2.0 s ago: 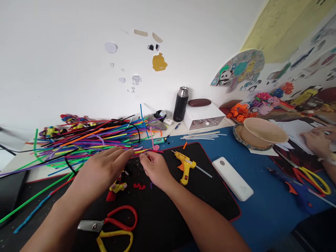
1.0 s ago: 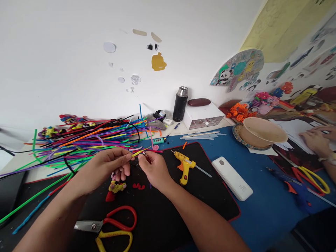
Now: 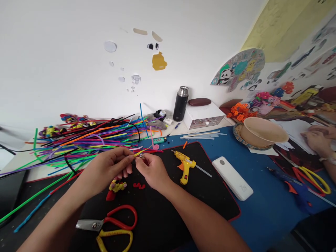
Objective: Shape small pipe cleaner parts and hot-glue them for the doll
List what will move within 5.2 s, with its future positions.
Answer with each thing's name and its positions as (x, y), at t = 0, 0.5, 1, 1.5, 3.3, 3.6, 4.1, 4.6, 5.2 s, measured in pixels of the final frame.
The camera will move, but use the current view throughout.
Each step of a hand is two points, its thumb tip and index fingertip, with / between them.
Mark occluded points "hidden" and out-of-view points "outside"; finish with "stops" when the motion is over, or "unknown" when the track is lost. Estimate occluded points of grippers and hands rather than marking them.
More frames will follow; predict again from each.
left hand: (139, 155)/(134, 165) (132, 161)/(135, 159) (123, 162)/(137, 157) (133, 159)/(134, 159) (135, 156)/(132, 152) (132, 158)/(129, 154) (128, 156)/(126, 151) (133, 157)/(128, 153) (137, 156)/(130, 156)
right hand: (136, 158)/(143, 167) (137, 155)/(145, 164) (136, 155)/(145, 165) (136, 156)/(145, 165) (134, 159)/(142, 168) (137, 155)/(146, 165) (143, 148)/(151, 159) (132, 161)/(142, 170) (132, 162)/(141, 170)

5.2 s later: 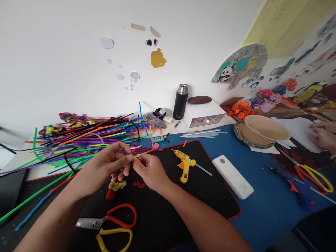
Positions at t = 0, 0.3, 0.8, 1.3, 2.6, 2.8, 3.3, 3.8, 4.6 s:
short yellow pipe cleaner: (139, 155) (139, 155) (138, 155) (137, 155) (129, 148) (129, 146) (134, 149) (139, 154) (136, 151)
left hand: (136, 155)/(129, 155) (136, 157)/(129, 155) (135, 156)/(129, 155) (132, 153)/(126, 153) (126, 148)/(121, 150) (124, 145)/(120, 148) (132, 153)/(126, 166) (137, 161)/(132, 167) (136, 157)/(130, 166)
right hand: (131, 161)/(140, 169) (132, 160)/(139, 168) (130, 163)/(137, 171) (129, 163)/(136, 171) (126, 162)/(137, 172) (126, 161)/(136, 173) (139, 148)/(144, 157) (143, 144)/(149, 152) (132, 156)/(140, 169)

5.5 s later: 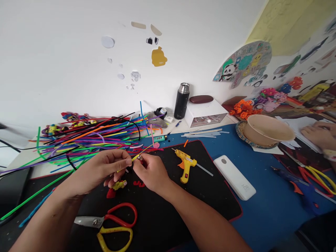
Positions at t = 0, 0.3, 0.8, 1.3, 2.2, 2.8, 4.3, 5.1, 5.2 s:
short yellow pipe cleaner: (137, 156) (137, 155) (137, 155) (136, 156) (124, 148) (106, 146) (108, 138) stops
pink lighter: (140, 158) (140, 158) (138, 159) (136, 160) (135, 157) (142, 168) (145, 163) stops
blue and clear pen: (178, 123) (178, 123) (178, 123) (178, 123) (178, 123) (178, 123) hidden (131, 151) (130, 149)
left hand: (135, 158)/(127, 169) (137, 161)/(128, 167) (138, 162)/(129, 168) (135, 161)/(127, 168) (126, 153)/(117, 162) (105, 151)/(104, 158) (99, 142)/(106, 152) (105, 142)/(113, 151) (105, 142)/(111, 151)
right hand: (134, 161)/(143, 170) (134, 161)/(143, 169) (133, 163)/(141, 171) (131, 163)/(142, 170) (132, 160)/(138, 165) (147, 163)/(148, 161) (164, 125)/(163, 125) (139, 137)/(145, 140) (137, 136)/(142, 139)

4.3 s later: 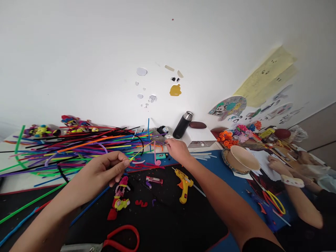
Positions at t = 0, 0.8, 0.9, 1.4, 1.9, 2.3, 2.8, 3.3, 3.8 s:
short yellow pipe cleaner: (134, 157) (137, 159) (136, 159) (135, 152) (136, 150) (136, 147) stops
blue and clear pen: hidden (146, 169) (145, 167) (145, 162) stops
left hand: (132, 161)/(127, 170) (140, 162)/(134, 169) (140, 163)/(133, 169) (138, 158)/(128, 165) (139, 155)/(129, 162) (140, 153)/(127, 159) (135, 150)/(125, 157) stops
right hand: (167, 144)/(165, 144) (160, 157)/(160, 159) (158, 157)/(158, 159) (150, 159)/(145, 159) (156, 162)/(151, 161) (160, 160)/(152, 160) (161, 159)/(153, 160) (161, 159)/(152, 160) (158, 160)/(149, 160)

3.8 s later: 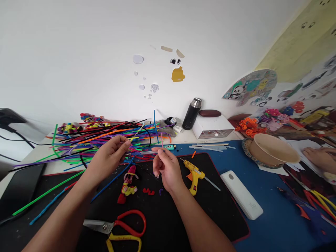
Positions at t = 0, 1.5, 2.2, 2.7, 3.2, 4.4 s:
short yellow pipe cleaner: (134, 136) (129, 132) (129, 132) (126, 130) (123, 129) (151, 130)
blue and clear pen: (148, 152) (146, 153) (140, 157) (132, 160) (128, 168) (140, 155)
left hand: (135, 140)/(128, 147) (129, 137)/(123, 144) (127, 137)/(123, 143) (123, 134)/(121, 143) (127, 134)/(119, 146) (153, 133)/(149, 139)
right hand: (159, 149)/(152, 150) (160, 148)/(151, 152) (149, 155)/(144, 157) (138, 164)/(136, 167) (127, 174)/(126, 182) (146, 162)/(132, 170)

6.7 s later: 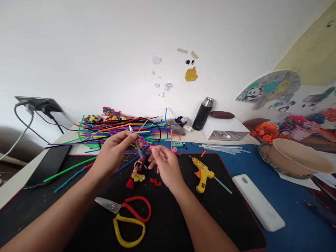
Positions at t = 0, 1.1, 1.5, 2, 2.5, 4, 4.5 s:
short yellow pipe cleaner: hidden (156, 163) (147, 178) (145, 180) (153, 178) (148, 150) (149, 149)
blue and clear pen: (136, 143) (127, 141) (128, 140) (130, 143) (134, 144) hidden hidden
left hand: (140, 135)/(138, 142) (134, 132)/(134, 137) (141, 141)/(143, 144) (144, 145)/(138, 150) (149, 145)/(143, 151) (149, 145)/(143, 159) (149, 146)/(143, 159)
right hand: (152, 147)/(149, 152) (160, 142)/(157, 153) (140, 156)/(141, 169) (138, 160)/(138, 172) (141, 155)/(144, 161) (148, 153)/(148, 157) (148, 153)/(148, 157)

